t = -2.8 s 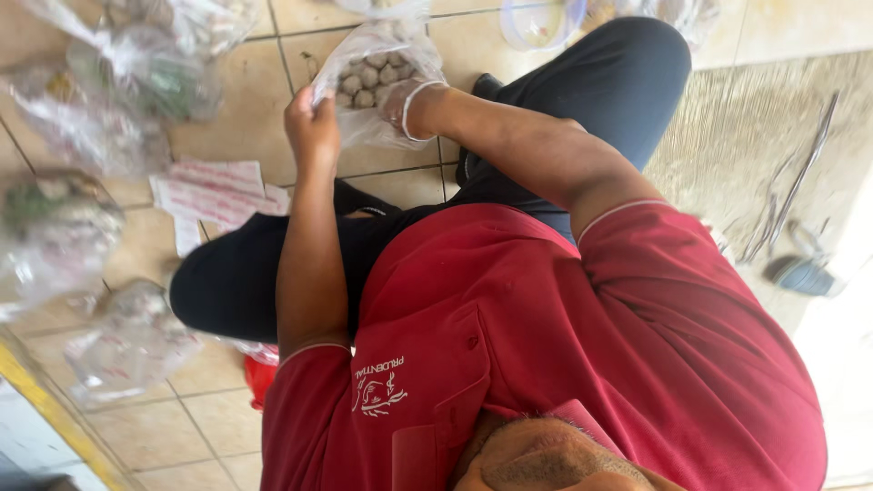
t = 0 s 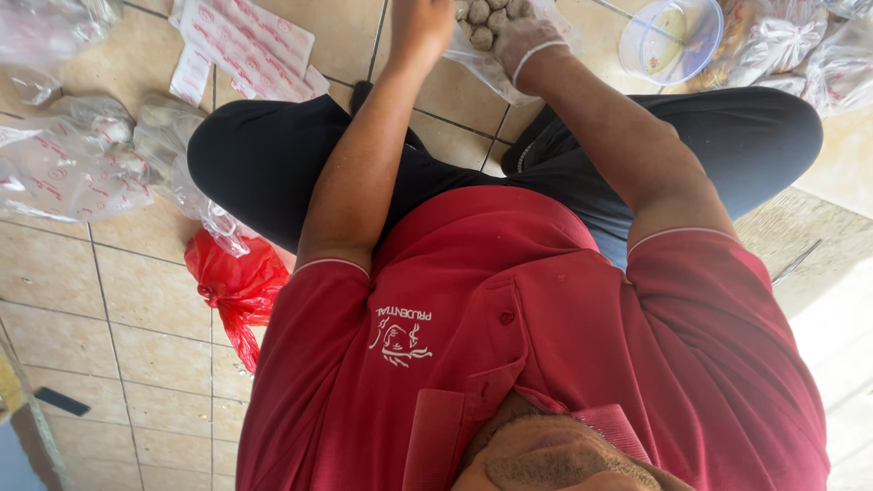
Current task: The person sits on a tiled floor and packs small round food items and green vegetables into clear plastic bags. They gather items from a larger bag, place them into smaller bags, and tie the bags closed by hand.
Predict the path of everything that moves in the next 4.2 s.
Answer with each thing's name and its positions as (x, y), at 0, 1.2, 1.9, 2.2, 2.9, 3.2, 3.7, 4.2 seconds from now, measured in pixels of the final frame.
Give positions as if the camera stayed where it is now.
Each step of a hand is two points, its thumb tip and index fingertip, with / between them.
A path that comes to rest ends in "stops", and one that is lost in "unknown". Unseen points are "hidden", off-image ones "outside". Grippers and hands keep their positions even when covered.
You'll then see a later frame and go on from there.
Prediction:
clear plastic bag of meatballs: (488, 27) (499, 33) outside (486, 17) (474, 49) (477, 43) (480, 57) (479, 56)
right hand: (509, 57)/(508, 47) (587, 52)/(607, 24) (516, 101)/(519, 71) unknown

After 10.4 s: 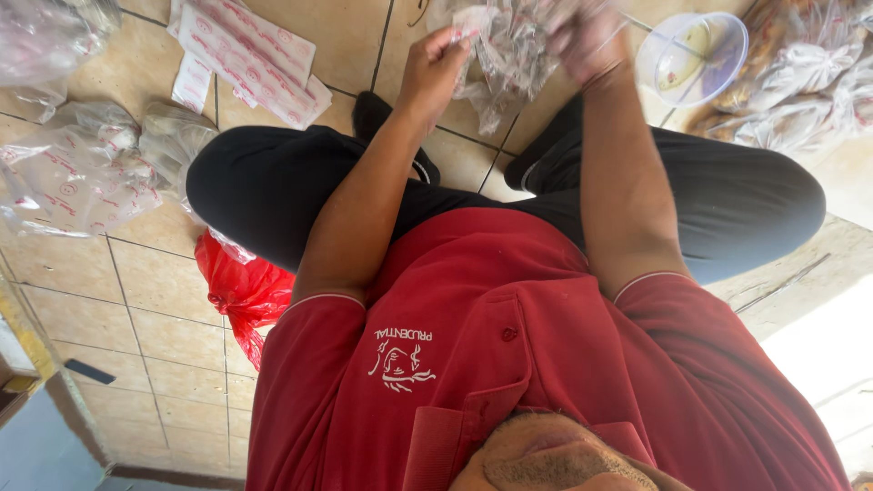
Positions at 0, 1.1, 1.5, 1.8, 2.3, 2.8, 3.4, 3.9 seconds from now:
clear plastic bag of meatballs: (507, 44) (462, 84) (491, 100) (472, 84) (479, 79) (462, 72) (471, 48) (472, 52)
left hand: (467, 43)/(476, 35) (400, 113)/(388, 99) (470, 116)/(491, 88) (447, 147)/(460, 124) (472, 116)/(498, 64) (485, 112)/(502, 54) (494, 112)/(510, 58) (500, 116)/(504, 57)
right hand: outside (502, 113)/(517, 98) (498, 151)/(496, 138) (517, 99)/(529, 84) (502, 126)/(500, 80) (509, 101)/(510, 53) (518, 48)/(528, 25) (508, 29)/(524, 20)

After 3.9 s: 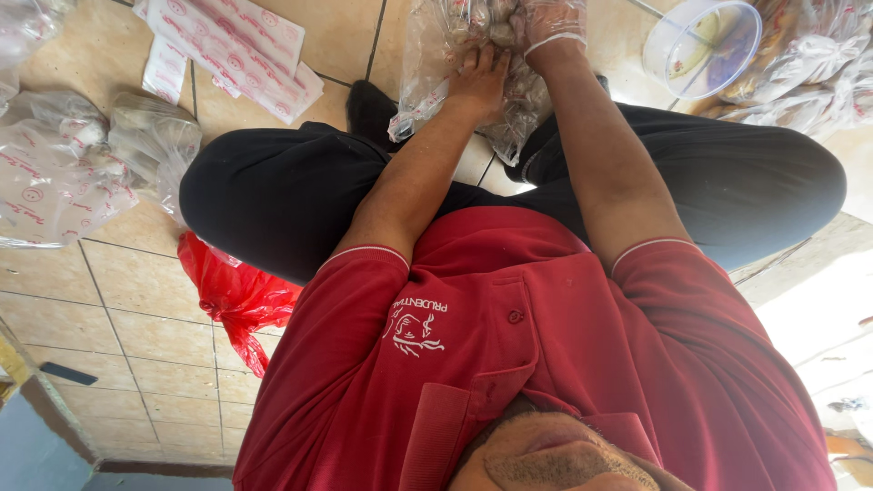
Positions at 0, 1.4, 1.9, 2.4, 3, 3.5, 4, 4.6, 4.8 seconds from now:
clear plastic bag of meatballs: (475, 38) (482, 43) (486, 27) (497, 29) (513, 121) (501, 65) (478, 38) (476, 50) (472, 52)
left hand: (503, 107)/(508, 44) (497, 95)/(494, 55) (417, 105)/(410, 91) (420, 86)/(423, 73) (421, 74)/(419, 51) (472, 36)/(484, 22) (478, 49)/(481, 1) (430, 15)/(419, 7) (407, 22)/(401, 14)

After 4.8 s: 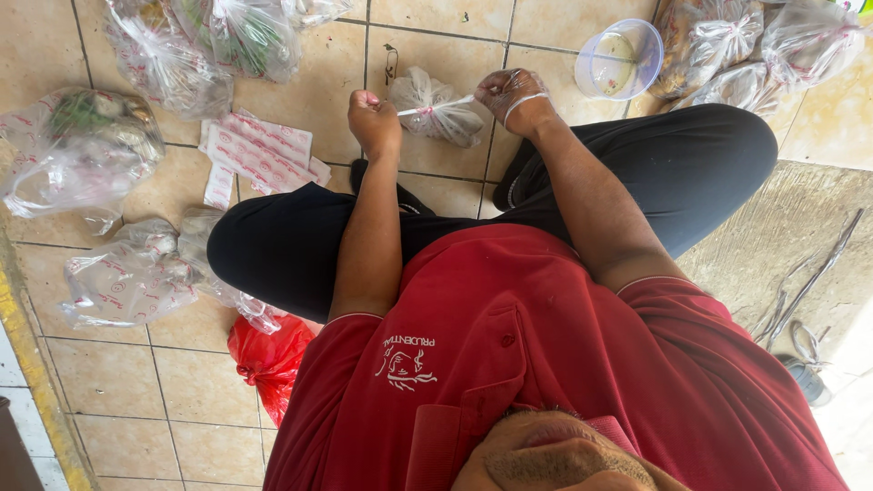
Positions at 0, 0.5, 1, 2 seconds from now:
clear plastic bag of meatballs: (434, 109) (434, 104) (462, 105) (455, 102)
left hand: (381, 103)/(375, 97) (447, 130)/(437, 131) (451, 98)/(447, 119) (442, 125)/(450, 87)
right hand: (478, 91)/(481, 92) (467, 127)/(464, 128) (450, 124)/(442, 120) (454, 122)/(458, 117)

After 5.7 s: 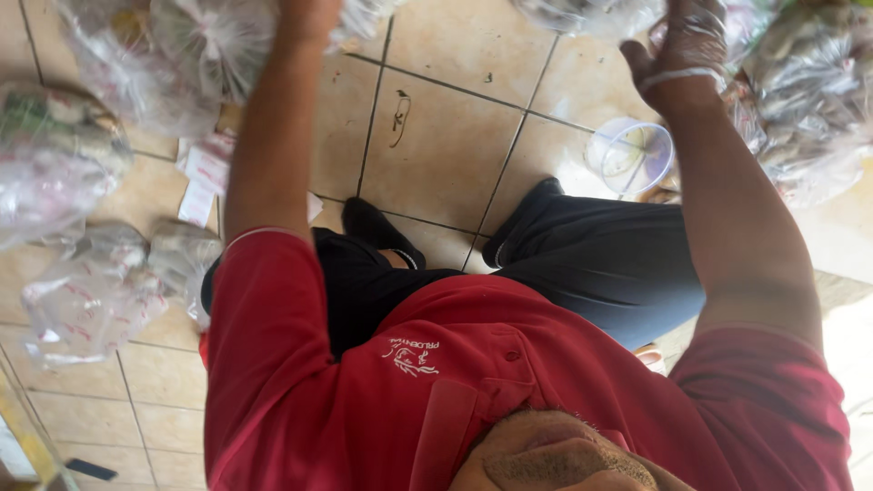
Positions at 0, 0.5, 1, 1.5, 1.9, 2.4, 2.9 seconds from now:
larger clear plastic bag of meatballs: (584, 14) (600, 26) (592, 59) (477, 172) (480, 180) (483, 191) (497, 178)
left hand: (356, 7)/outside (612, 40)/(595, 17) (519, 17)/(512, 7) (459, 160)/(452, 153) unknown

